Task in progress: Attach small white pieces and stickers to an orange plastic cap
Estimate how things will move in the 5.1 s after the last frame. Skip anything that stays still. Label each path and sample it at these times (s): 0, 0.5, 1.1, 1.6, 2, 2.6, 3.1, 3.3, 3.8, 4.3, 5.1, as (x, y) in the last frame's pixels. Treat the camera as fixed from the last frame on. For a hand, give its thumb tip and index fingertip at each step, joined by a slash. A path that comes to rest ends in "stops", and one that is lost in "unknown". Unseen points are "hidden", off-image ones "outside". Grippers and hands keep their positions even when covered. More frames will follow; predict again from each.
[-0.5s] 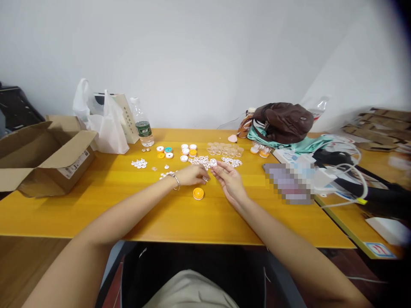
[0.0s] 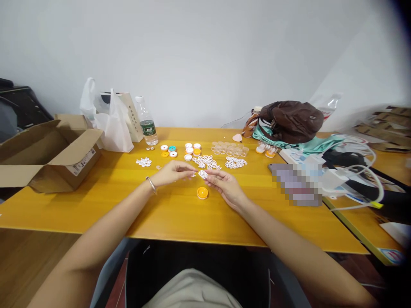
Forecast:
left hand: (193, 173)/(197, 171) (195, 176)/(198, 169) (199, 185)/(206, 178) (198, 183)/(207, 177) (199, 181)/(203, 174) (197, 182)/(200, 178) (197, 184)/(201, 180) (199, 182)/(204, 175) (202, 176)/(202, 174) stops
right hand: (209, 178)/(206, 172) (206, 179)/(204, 174) (205, 183)/(205, 174) (205, 183)/(207, 175) (203, 184)/(205, 174) (204, 182)/(206, 174) (203, 182)/(204, 175) (204, 180)/(204, 177) (203, 178)/(206, 178) (203, 178)/(205, 181) (204, 179)/(204, 183)

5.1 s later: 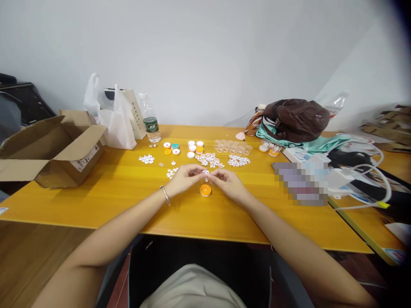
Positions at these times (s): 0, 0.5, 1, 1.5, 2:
white perforated plastic disc: (206, 174) (205, 185) stops
left hand: (207, 175)/(208, 173) (206, 186)/(206, 185) stops
right hand: (208, 177)/(208, 180) (207, 186)/(208, 191) (209, 188)/(209, 191) (208, 188)/(209, 191) (207, 195)/(207, 188)

